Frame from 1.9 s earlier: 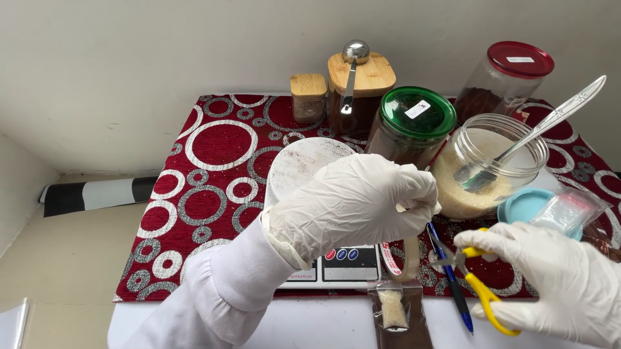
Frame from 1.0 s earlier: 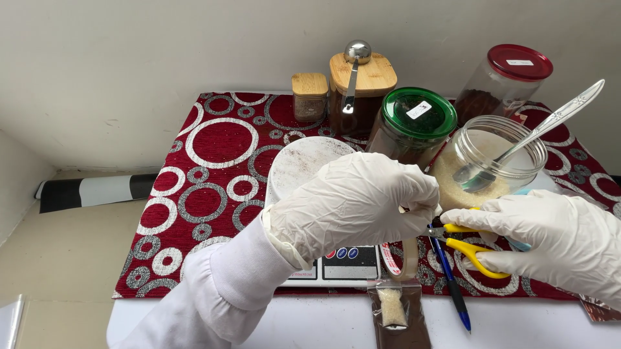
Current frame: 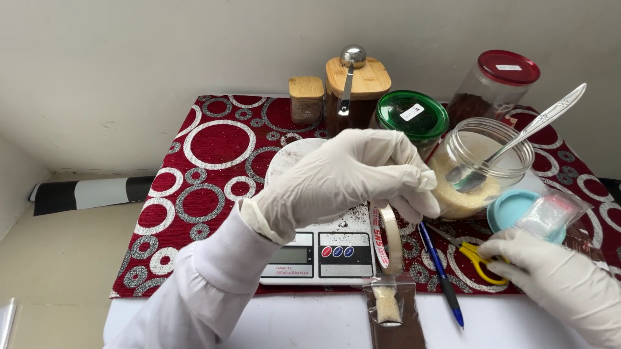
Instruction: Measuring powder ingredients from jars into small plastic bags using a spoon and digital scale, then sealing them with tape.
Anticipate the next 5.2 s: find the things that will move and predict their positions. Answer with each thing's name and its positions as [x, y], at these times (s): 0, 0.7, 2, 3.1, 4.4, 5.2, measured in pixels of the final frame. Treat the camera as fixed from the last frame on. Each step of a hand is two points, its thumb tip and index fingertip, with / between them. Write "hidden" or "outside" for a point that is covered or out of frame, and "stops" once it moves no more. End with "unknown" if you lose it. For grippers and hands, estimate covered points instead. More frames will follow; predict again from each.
bag of brown powder with small sugar sachet: [393, 311] [393, 311] [390, 319] [400, 332] [390, 319] [386, 319]
left hand: [436, 178]/[425, 190] [409, 288]/[402, 302] [371, 338]/[365, 313] [410, 331]/[405, 310] [404, 320]/[398, 290] [405, 319]/[405, 291]
right hand: [490, 266]/[478, 255] [437, 324]/[429, 317] [393, 292]/[398, 254] [408, 315]/[416, 283] [412, 312]/[406, 300] [407, 319]/[404, 299]

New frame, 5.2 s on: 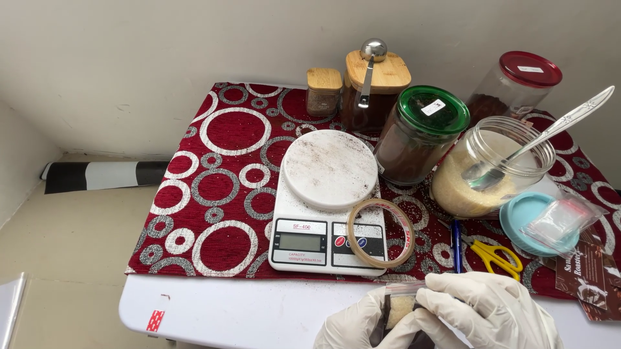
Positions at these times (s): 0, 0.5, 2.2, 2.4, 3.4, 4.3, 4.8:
bag of brown powder with small sugar sachet: [402, 311] [402, 313] [410, 325] [419, 327] [432, 334] hidden hidden
left hand: [420, 312]/[419, 285] [421, 318]/[421, 288] [416, 328]/[423, 300] [404, 312]/[409, 297] [410, 323]/[412, 310] unknown
right hand: [423, 312]/[421, 293] [418, 302]/[421, 283] [414, 308]/[419, 296] [420, 308]/[421, 296] [427, 311]/[426, 298] [424, 331]/[432, 330] unknown

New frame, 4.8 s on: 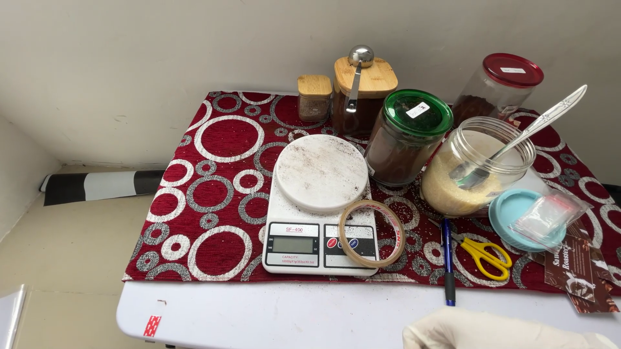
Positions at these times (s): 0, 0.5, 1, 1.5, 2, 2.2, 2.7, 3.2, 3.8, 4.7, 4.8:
roll of clear tape: [372, 234] [372, 234] [372, 234] [372, 234] [372, 234] [372, 234] [372, 234] [372, 234] [372, 234] [416, 237] [416, 237]
bag of brown powder with small sugar sachet: hidden hidden [394, 321] [402, 321] [231, 200] [216, 195] [242, 182] [229, 187] [212, 196] stops
long patterned metal spoon: [519, 139] [519, 139] [519, 139] [519, 139] [519, 139] [519, 139] [519, 139] [519, 139] [527, 138] outside hidden

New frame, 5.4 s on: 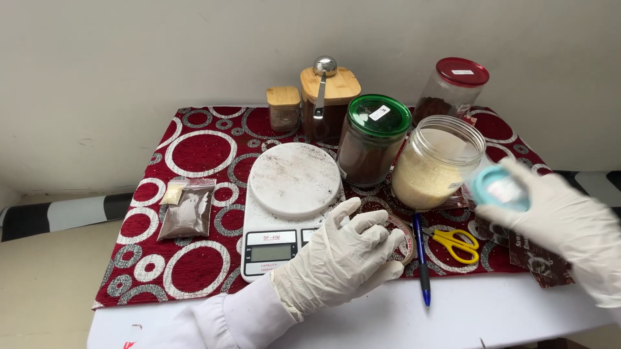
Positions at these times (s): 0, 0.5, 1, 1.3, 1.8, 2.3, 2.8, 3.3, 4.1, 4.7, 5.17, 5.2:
long patterned metal spoon: hidden hidden hidden hidden [501, 70] [453, 205] [446, 229] stops
light blue jar lid: [498, 188] [452, 137] [439, 119] [432, 98] [421, 98] stops
clear jar of sugar: [435, 164] [429, 172] [426, 154] [422, 136] [418, 129] stops
pack of small zip bags: [505, 190] [458, 136] [451, 114] [441, 94] [440, 93] [440, 93] [440, 93] [462, 152] [450, 241] stops
green jar lid: [379, 115] [379, 115] [379, 115] [379, 115] [379, 115] [379, 115] [379, 115] [379, 115] [371, 115] [372, 115] [419, 50] [433, 64]
left hand: [400, 261]/[400, 234] [396, 257]/[394, 233] [396, 255]/[396, 236] [391, 254]/[391, 231] [387, 250]/[386, 229] [387, 251]/[386, 230] [383, 246]/[385, 225] [380, 243]/[381, 217] [382, 243]/[380, 219] [382, 244]/[382, 221] stops
right hand: [476, 210]/[492, 177] [432, 165]/[448, 102] [425, 147]/[443, 99] [421, 128]/[429, 83] [499, 82]/[482, 80] [462, 230]/[441, 210] [416, 120]/[436, 62] [468, 141]/[463, 125] [358, 128]/[348, 93] [357, 134]/[347, 99] [416, 71]/[407, 36] [432, 54]/[430, 19]

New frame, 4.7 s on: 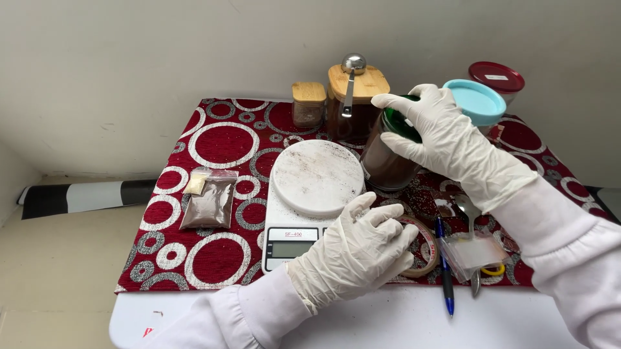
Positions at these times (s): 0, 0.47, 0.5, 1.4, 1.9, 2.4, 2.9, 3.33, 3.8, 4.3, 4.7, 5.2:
green jar lid: [405, 118] [461, 55] [473, 70] [489, 94] stops
empty clear zip bag: hidden hidden hidden hidden hidden hidden hidden [514, 207] [389, 181] [376, 191] [373, 203] [378, 199]
pack of larger zip bags: [511, 183] [511, 183] [511, 183] [511, 183] [511, 183] [495, 167] [495, 169] [502, 166] stops
left hand: [411, 252]/[412, 229] [413, 253]/[416, 228] [413, 253]/[416, 228] [414, 255]/[414, 233] [414, 256]/[416, 235] [415, 254]/[415, 233] [412, 252]/[415, 231] [415, 254]/[417, 213] [377, 199]/[385, 215] [401, 216]/[384, 199] [386, 217]/[389, 214] [374, 207]/[385, 204]
right hand: [388, 137]/[379, 101] [455, 76]/[448, 39] [473, 59]/[474, 22] [518, 195]/[527, 190] [523, 206]/[520, 192] [504, 194]/[513, 175] [496, 194]/[520, 200] [535, 197]/[535, 196] [366, 226]/[390, 193] [383, 209]/[387, 203] [376, 228]/[388, 228] [392, 213]/[395, 218]

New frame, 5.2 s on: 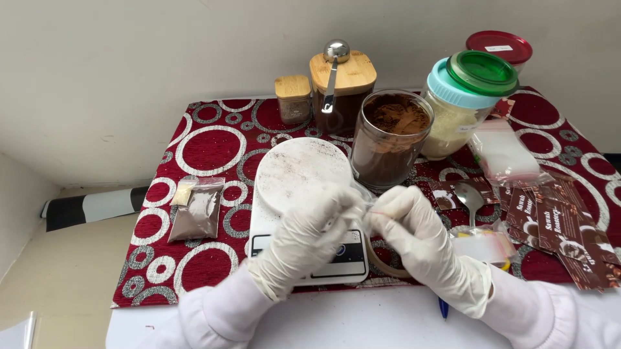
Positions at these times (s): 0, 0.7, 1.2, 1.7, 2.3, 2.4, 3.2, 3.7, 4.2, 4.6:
empty clear zip bag: [359, 206] [363, 206] [375, 191] [350, 217] [357, 227] [364, 228] [374, 236] [366, 257] [324, 181] [310, 171]
left hand: [356, 214]/[366, 210] [339, 209]/[342, 220] [372, 230]/[393, 196] [382, 242]/[402, 212] [379, 228]/[371, 190] [379, 223]/[371, 190] [387, 234]/[389, 199] [379, 242]/[390, 206] [358, 207]/[331, 137] [336, 188]/[308, 125]
right hand: [376, 219]/[379, 225] [379, 213]/[388, 214] [392, 216]/[388, 209] [387, 232]/[383, 239] [378, 251]/[379, 242] [375, 261]/[373, 233] [393, 256]/[384, 232] [369, 258]/[372, 248] [341, 286]/[329, 258] [326, 292]/[321, 257]

